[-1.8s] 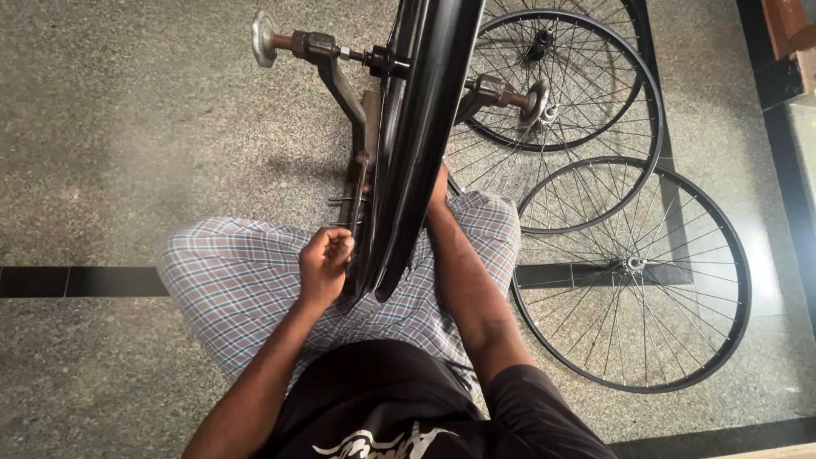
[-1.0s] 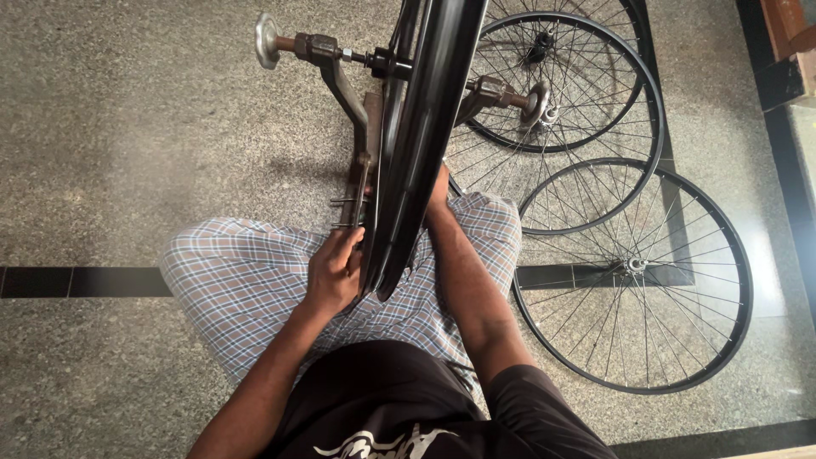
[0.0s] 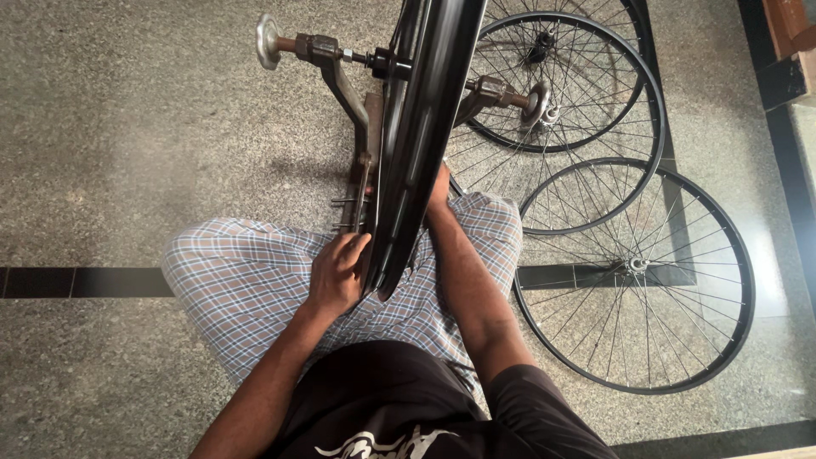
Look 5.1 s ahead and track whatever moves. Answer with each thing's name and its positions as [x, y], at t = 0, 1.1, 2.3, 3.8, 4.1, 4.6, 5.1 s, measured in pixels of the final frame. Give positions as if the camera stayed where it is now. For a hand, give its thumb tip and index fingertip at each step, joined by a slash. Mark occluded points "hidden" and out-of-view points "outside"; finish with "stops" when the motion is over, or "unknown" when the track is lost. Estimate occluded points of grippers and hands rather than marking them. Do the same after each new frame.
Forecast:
black bicycle wheel: [412, 138] [411, 137] [388, 149] [403, 145] [399, 150] [385, 150] [386, 154]
left hand: [369, 255]/[363, 232] [360, 300]/[356, 283] [350, 252]/[354, 250] [373, 252]/[355, 257] [347, 260]/[354, 265] [380, 229]/[372, 220] [391, 218]/[379, 184]
right hand: [416, 163]/[414, 162] [420, 161]/[417, 154] [423, 171]/[425, 161] [387, 229]/[382, 239] [382, 252]/[374, 256] [384, 244]/[380, 227] [401, 239]/[395, 226]

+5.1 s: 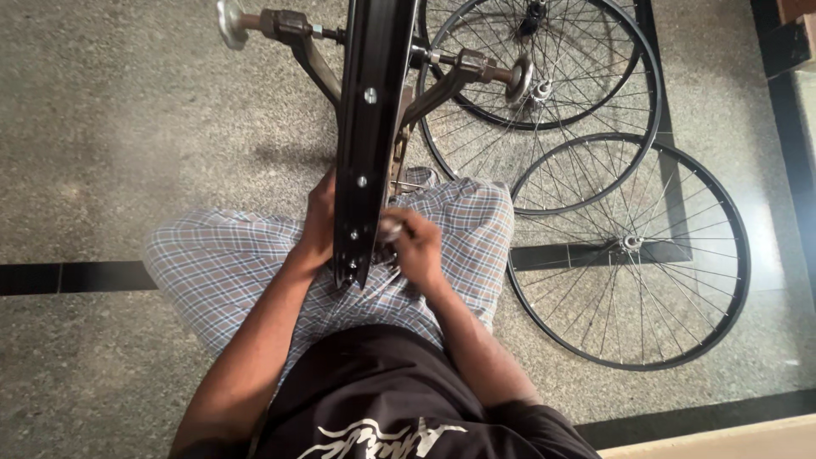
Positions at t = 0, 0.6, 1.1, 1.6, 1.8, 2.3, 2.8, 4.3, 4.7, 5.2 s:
black bicycle wheel: [369, 135] [369, 137] [375, 142] [377, 141] [377, 137] [381, 116] [374, 120] [388, 136] stops
left hand: [375, 202]/[363, 167] [375, 196]/[357, 151] [354, 198]/[365, 195] [364, 207]/[364, 202] [368, 221]/[367, 217] [348, 239]/[355, 244] [371, 225]/[361, 213] [361, 207]/[363, 209] [359, 201]/[360, 206] [365, 224]/[363, 217]
right hand: [390, 224]/[383, 211] [372, 203]/[371, 207] [370, 204]/[372, 190] [386, 223]/[379, 213] [381, 241]/[379, 231] [369, 274]/[362, 257] [372, 240]/[369, 222] [373, 222]/[370, 209] [376, 220]/[374, 212] [386, 208]/[385, 207]

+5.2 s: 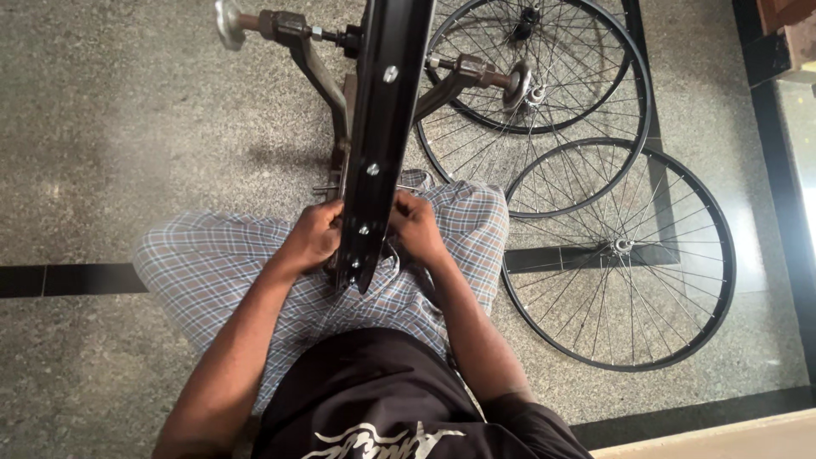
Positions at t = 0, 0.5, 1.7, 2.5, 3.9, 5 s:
black bicycle wheel: [380, 138] [391, 133] [387, 133] [396, 131] [406, 132] [397, 130]
left hand: [361, 228]/[358, 220] [364, 237]/[340, 244] [350, 254]/[371, 235] [369, 198]/[355, 157] [322, 222]/[330, 232] [353, 243]/[348, 224]
right hand: [381, 211]/[380, 210] [370, 217]/[368, 218] [379, 241]/[374, 238] [417, 184]/[413, 175] [432, 144]/[405, 138] [408, 145]/[401, 146]

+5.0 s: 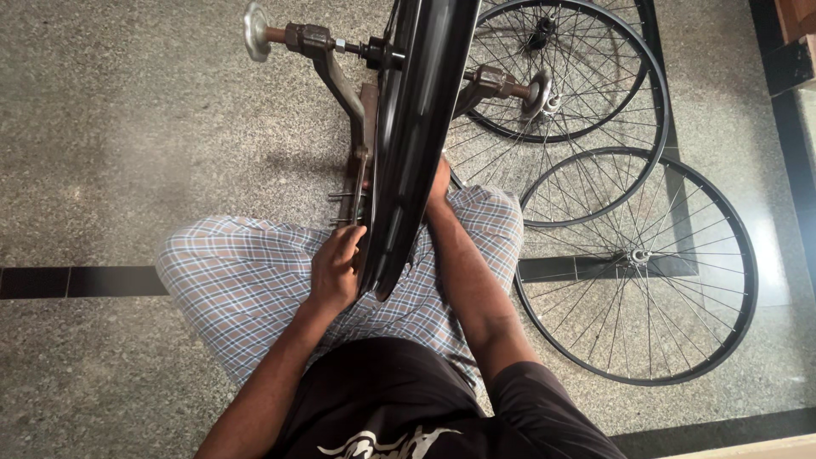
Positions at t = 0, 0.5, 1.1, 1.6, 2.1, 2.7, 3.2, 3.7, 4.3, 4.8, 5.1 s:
black bicycle wheel: [412, 140] [412, 141] [412, 142] [410, 143] [408, 143] [402, 142] [400, 141] [399, 141] [374, 149] [366, 153] [375, 155]
left hand: [366, 250]/[362, 232] [366, 245]/[359, 226] [365, 249]/[358, 225] [366, 248]/[357, 226] [365, 249]/[365, 235] [369, 303]/[353, 268] [368, 297]/[355, 286] [361, 270]/[368, 251] [351, 233]/[352, 230] [365, 231]/[370, 222] [385, 245]/[374, 231]
right hand: [420, 153]/[414, 153] [422, 153]/[416, 153] [414, 155]/[413, 154] [416, 157]/[415, 156] [414, 159]/[414, 157] [415, 157]/[413, 150] [419, 152]/[418, 145] [423, 150]/[413, 153] [413, 183]/[414, 173] [368, 228]/[371, 225] [384, 240]/[381, 232]

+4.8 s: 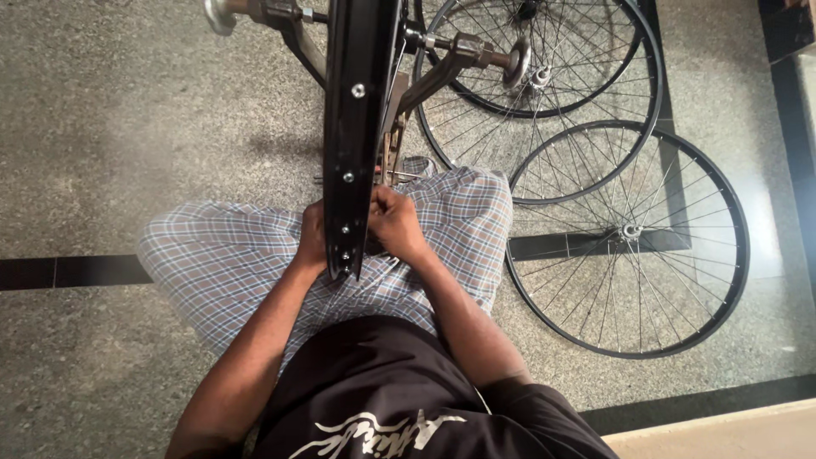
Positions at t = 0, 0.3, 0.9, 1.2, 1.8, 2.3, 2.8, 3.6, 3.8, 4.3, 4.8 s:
black bicycle wheel: [356, 130] [364, 132] [370, 124] [377, 123] [386, 123] [377, 127] [369, 122] [373, 122] [374, 122] [371, 122] [363, 122]
left hand: [357, 211]/[362, 203] [377, 225]/[366, 211] [347, 234]/[358, 222] [375, 218]/[360, 199] [368, 236]/[366, 225] [376, 161]/[361, 123] [348, 168]/[363, 158] [368, 205]/[357, 203] [366, 215]/[367, 218] [373, 207]/[365, 197] [346, 176]/[349, 168]
right hand: [360, 208]/[364, 206] [377, 221]/[374, 212] [360, 267]/[354, 256] [367, 240]/[362, 231] [376, 248]/[373, 232] [392, 198]/[389, 183] [364, 203]/[365, 188] [372, 227]/[369, 212] [364, 244]/[358, 226] [371, 221]/[369, 206] [389, 175]/[383, 163]

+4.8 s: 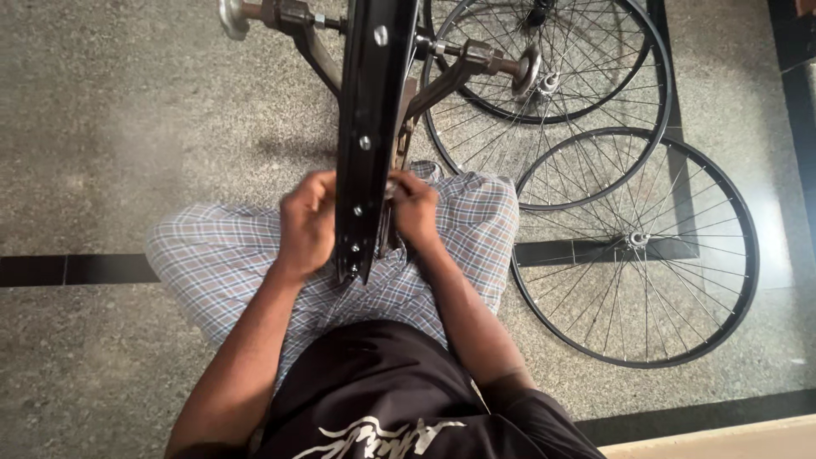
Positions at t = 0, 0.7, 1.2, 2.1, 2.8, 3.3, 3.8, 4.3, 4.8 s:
black bicycle wheel: [367, 135] [365, 136] [383, 127] [380, 110] [378, 113] [379, 116] [377, 120] [371, 127] [382, 120]
small metal spoke wrench: [393, 189] hidden hidden hidden [389, 224] [421, 202] [419, 163] hidden hidden
left hand: [350, 187]/[353, 180] [369, 211]/[364, 196] [354, 211]/[366, 204] [356, 244]/[368, 244] [384, 220]/[372, 220] [375, 216]/[363, 174] [374, 225]/[374, 210] [307, 153]/[313, 32] [283, 225]/[339, 222]
right hand: [392, 186]/[385, 175] [378, 202]/[374, 197] [367, 220]/[367, 208] [376, 212]/[370, 209] [378, 234]/[377, 217] [424, 197]/[415, 183] [422, 163]/[420, 155] [398, 151]/[404, 150] [413, 143]/[405, 141]

